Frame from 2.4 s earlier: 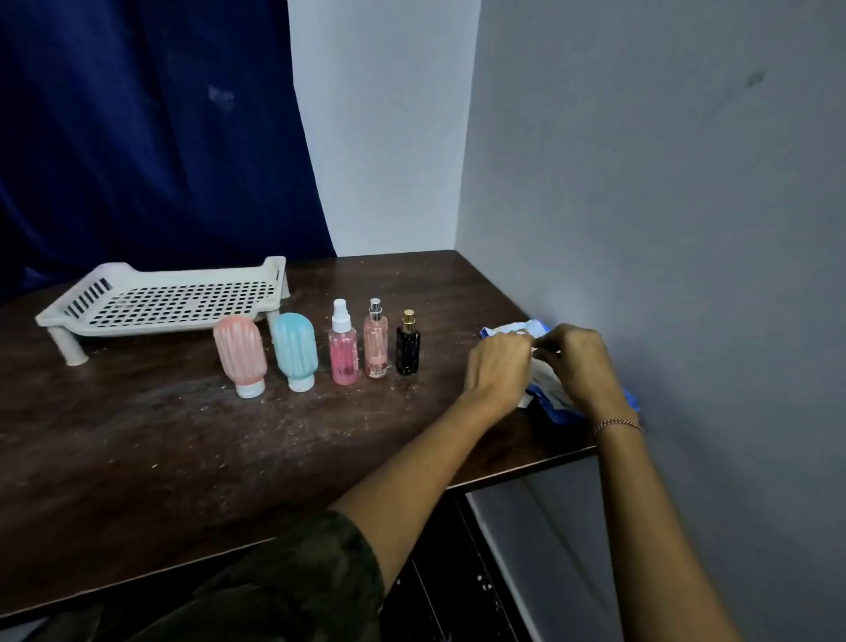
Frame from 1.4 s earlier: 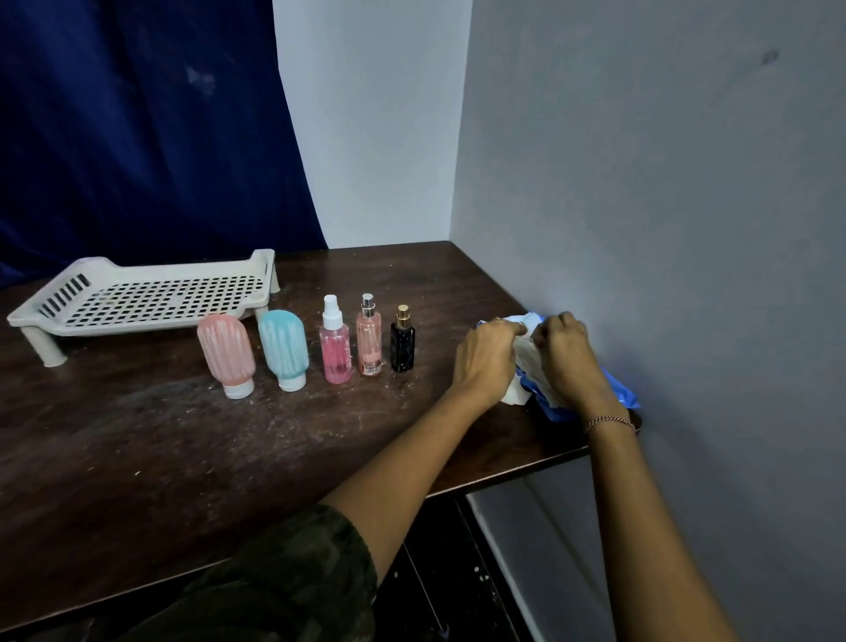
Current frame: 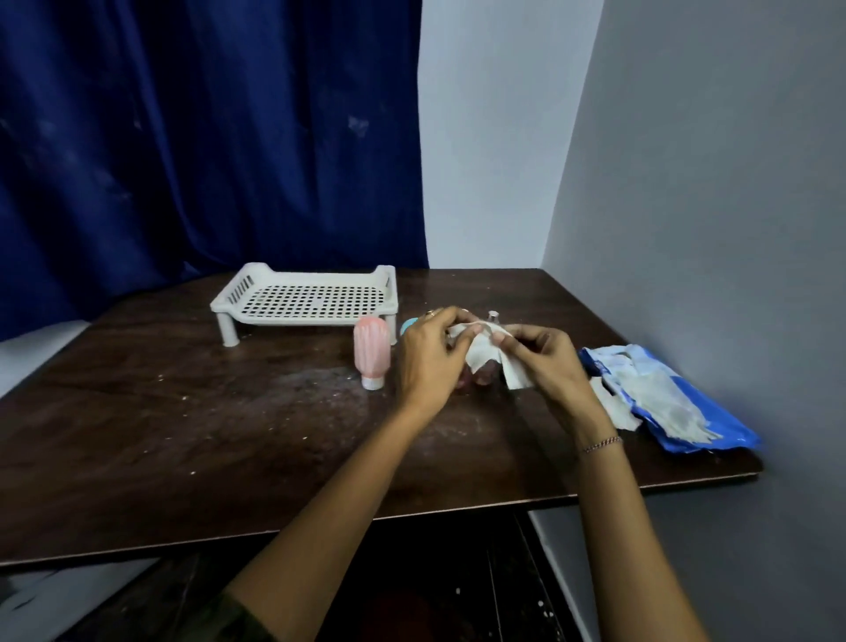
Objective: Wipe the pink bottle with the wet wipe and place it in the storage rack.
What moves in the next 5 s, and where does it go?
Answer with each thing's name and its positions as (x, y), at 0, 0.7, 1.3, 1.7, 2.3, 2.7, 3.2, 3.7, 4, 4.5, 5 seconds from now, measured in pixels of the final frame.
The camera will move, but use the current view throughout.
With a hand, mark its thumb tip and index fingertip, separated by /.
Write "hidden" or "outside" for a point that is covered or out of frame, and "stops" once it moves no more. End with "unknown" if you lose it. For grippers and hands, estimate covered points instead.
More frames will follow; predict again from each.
pink squeeze bottle with white cap: (371, 351) (371, 351) (358, 357) (335, 364) (323, 366) (324, 365) (325, 364) (325, 365) (322, 357) stops
white wet wipe: (489, 352) (396, 343) (360, 321) (336, 333) (333, 334) (318, 335) (327, 329) (328, 343) (325, 352) (316, 350) (311, 355)
left hand: (476, 325)/(474, 324) (346, 338)/(332, 303) (346, 343)/(345, 317) (329, 347)/(321, 319) (317, 337)/(320, 329) (321, 341)/(326, 327) (322, 338)/(325, 327) (318, 344)/(319, 308) (313, 332)/(311, 307) stops
right hand: (491, 338)/(484, 336) (388, 341)/(394, 335) (375, 327)/(371, 297) (352, 335)/(345, 314) (336, 346)/(333, 316) (339, 345)/(326, 323) (347, 342)/(335, 320) (331, 348)/(332, 334) (327, 358)/(327, 346) (321, 359)/(320, 349) (318, 359)/(316, 346)

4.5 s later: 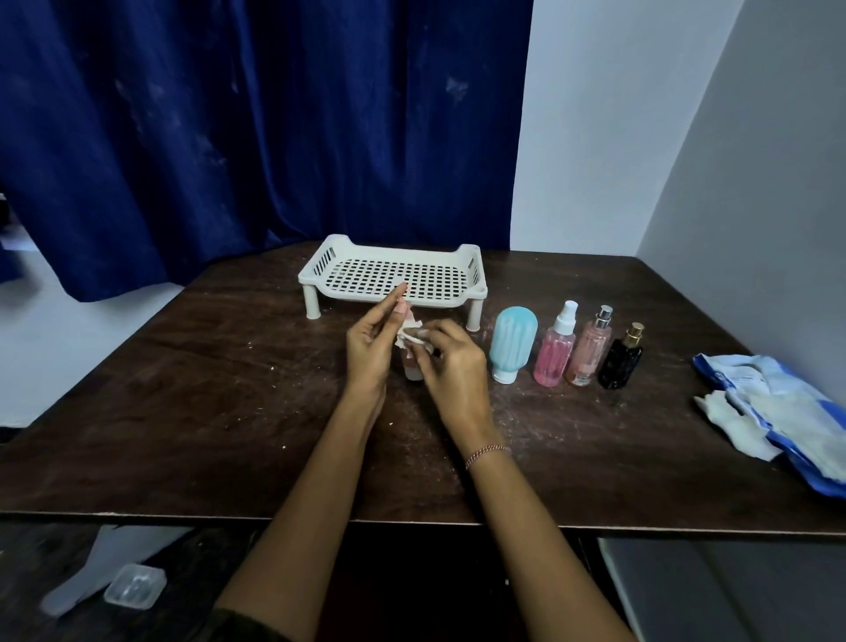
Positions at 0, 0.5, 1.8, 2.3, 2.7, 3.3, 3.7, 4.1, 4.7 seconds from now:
white wet wipe: (411, 334) (406, 338) (423, 317) (437, 323) (436, 327) (431, 326) (430, 326) (442, 319) (424, 313)
left hand: (406, 309)/(401, 287) (402, 310)/(407, 289) (404, 311)/(416, 306) (404, 309)/(414, 309) (401, 312)/(410, 310) (399, 311)/(406, 307) (401, 312)/(407, 306) (404, 311)/(424, 297) (402, 311)/(414, 294)
right hand: (416, 343)/(415, 332) (413, 343)/(412, 329) (440, 329)/(427, 306) (442, 325)/(441, 312) (437, 330)/(437, 320) (433, 329)/(432, 318) (434, 329)/(432, 316) (447, 323)/(449, 310) (435, 327)/(428, 304)

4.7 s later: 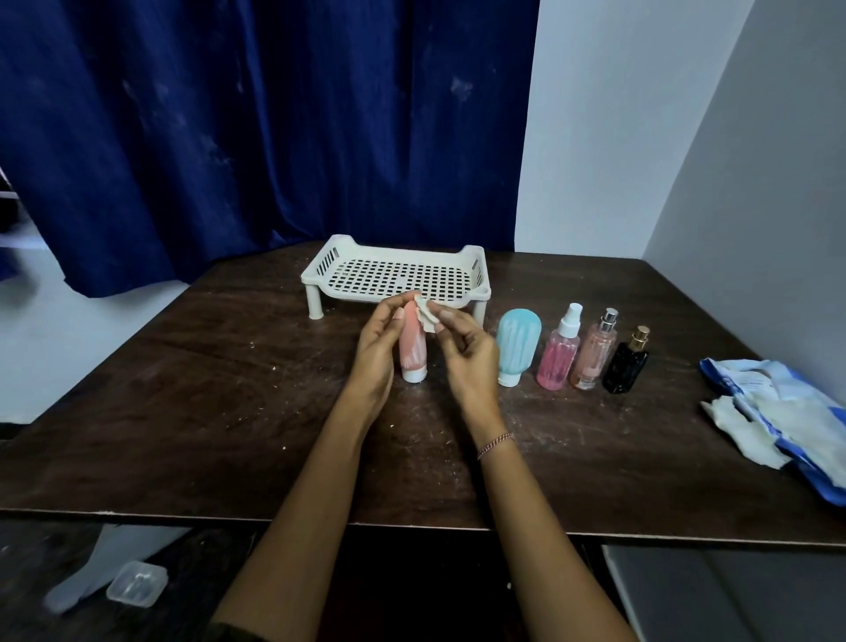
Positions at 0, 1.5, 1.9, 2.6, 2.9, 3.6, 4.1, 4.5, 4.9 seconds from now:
pink squeeze bottle with white cap: (412, 342) (400, 337) (400, 335) (391, 337) stops
white wet wipe: (427, 314) (410, 349) (411, 351) (412, 365) (413, 365) (417, 358) (419, 364) (412, 359) (409, 355)
left hand: (404, 312)/(417, 294) (397, 307)/(392, 282) (397, 302)/(400, 279) (375, 301)/(379, 281) (368, 303)/(362, 282) (365, 305)/(368, 286) (372, 306)/(380, 287) stops
right hand: (437, 328)/(430, 305) (409, 353)/(408, 341) (408, 357)/(407, 345) (414, 368)/(409, 357) (419, 366)/(418, 354) (419, 363)/(417, 349) (432, 364)/(424, 352) (406, 361)/(409, 350) (412, 358)/(410, 348)

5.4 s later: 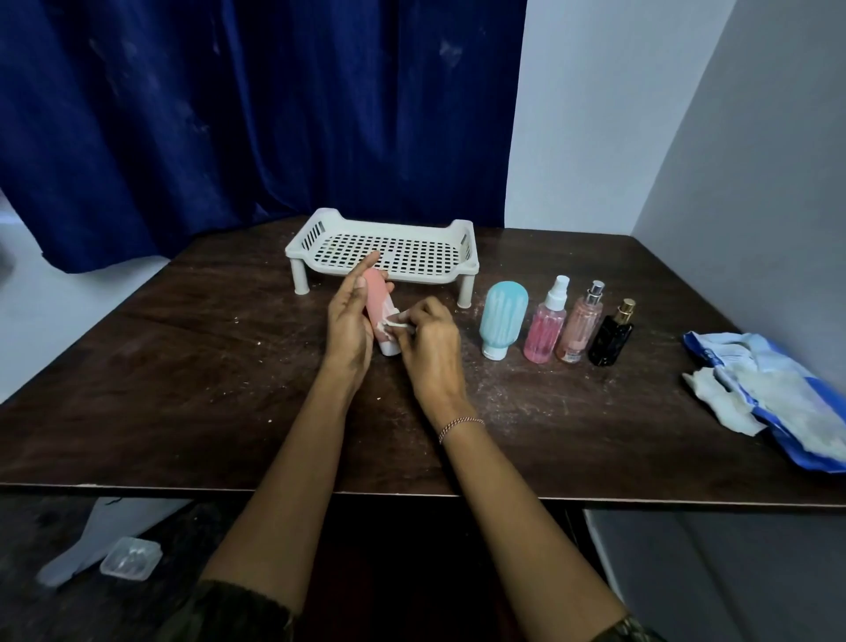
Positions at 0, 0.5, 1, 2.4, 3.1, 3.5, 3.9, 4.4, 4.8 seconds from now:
white wet wipe: (393, 324) (394, 320) (393, 315) (408, 300) (407, 303) (403, 309) (402, 323) (397, 336) (391, 315)
left hand: (364, 279)/(372, 257) (367, 279)/(378, 256) (374, 278)/(392, 266) (380, 282)/(401, 283) (376, 281)/(396, 283) (375, 279)/(395, 281) (369, 275)/(389, 278) (354, 275)/(374, 273) (369, 278)/(389, 277)
right hand: (399, 330)/(399, 326) (401, 326)/(398, 320) (398, 322)/(402, 319) (415, 306)/(416, 302) (417, 307)/(412, 296) (414, 314)/(413, 304) (415, 323)/(410, 313) (404, 336)/(402, 327) (405, 318)/(399, 310)

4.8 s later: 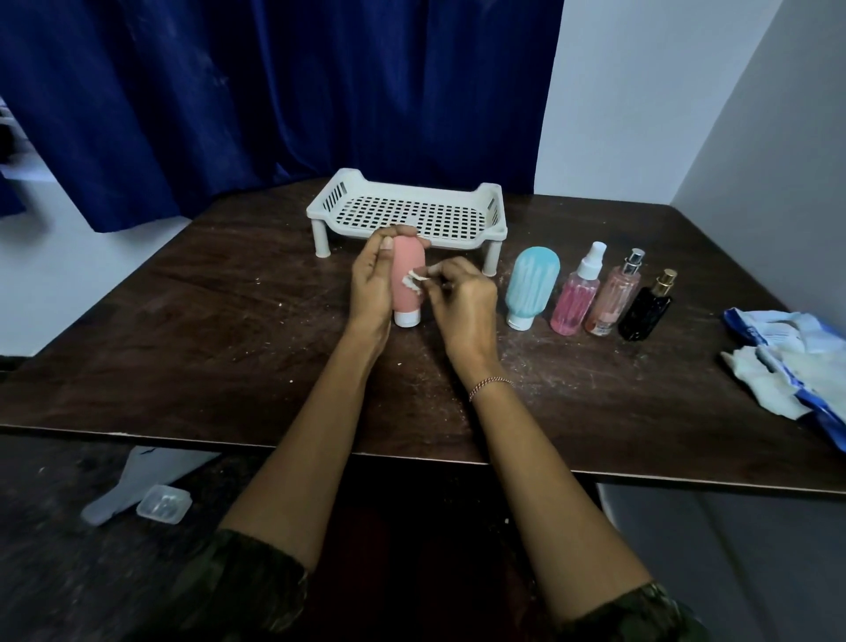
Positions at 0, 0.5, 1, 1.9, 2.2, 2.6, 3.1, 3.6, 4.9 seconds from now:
pink squeeze bottle with white cap: (407, 281) (399, 276) (403, 279) (403, 279) (394, 277) (392, 277) (381, 276) (380, 273) (388, 274)
white wet wipe: (414, 279) (413, 303) (420, 290) (423, 295) (414, 314) (408, 319) (398, 317) (397, 310) (399, 299)
left hand: (392, 239)/(413, 239) (376, 236)/(397, 233) (384, 236)/(404, 236) (383, 238)/(403, 234) (371, 240)/(389, 231) (373, 238)/(384, 227) (381, 241)/(376, 225) (370, 241)/(383, 222) (386, 244)/(396, 227)
right hand: (428, 283)/(422, 274) (420, 307)/(417, 298) (428, 291)/(425, 281) (431, 300)/(426, 289) (424, 315)/(421, 306) (413, 323)/(407, 312) (405, 319)/(400, 308) (405, 313)/(404, 303) (403, 302)/(402, 292)

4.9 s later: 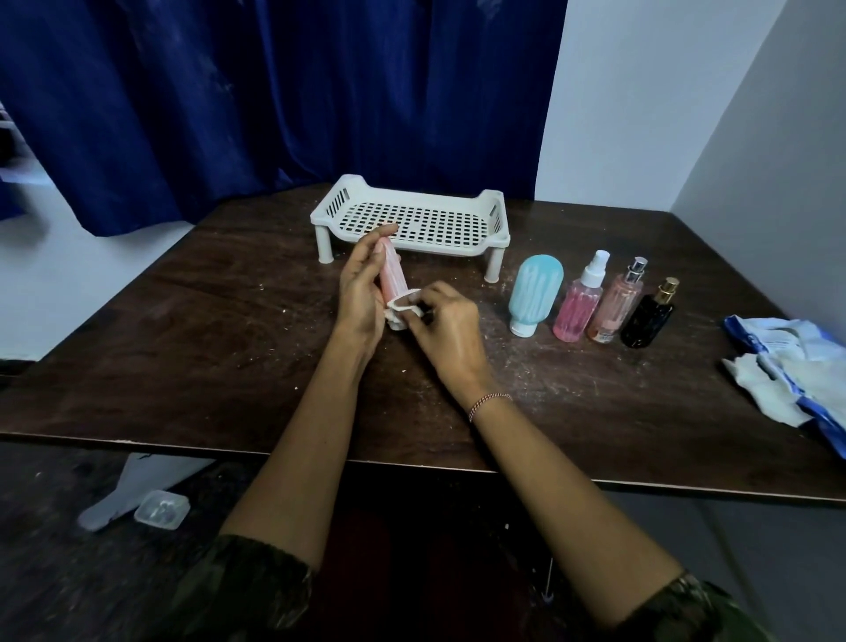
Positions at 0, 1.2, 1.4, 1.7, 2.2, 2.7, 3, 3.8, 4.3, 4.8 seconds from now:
pink squeeze bottle with white cap: (393, 281) (407, 287) (406, 288) (405, 286) (408, 289) (415, 297) (420, 296) stops
white wet wipe: (403, 306) (415, 288) (412, 290) (407, 300) (413, 289) (427, 273) (436, 268) (456, 265) stops
left hand: (391, 251)/(401, 234) (410, 252)/(423, 235) (407, 250)/(420, 235) (400, 247)/(419, 239) (408, 255)/(423, 244) (418, 257)/(437, 246) (423, 267)/(442, 245) (442, 284)/(446, 247) (436, 282)/(455, 263) (433, 280)/(444, 250)
right hand: (407, 309)/(407, 299) (418, 295)/(420, 289) (412, 300)/(413, 294) (407, 306)/(407, 299) (411, 297)/(415, 289) (432, 278)/(435, 267) (441, 267)/(441, 260) (454, 259)/(458, 254) stops

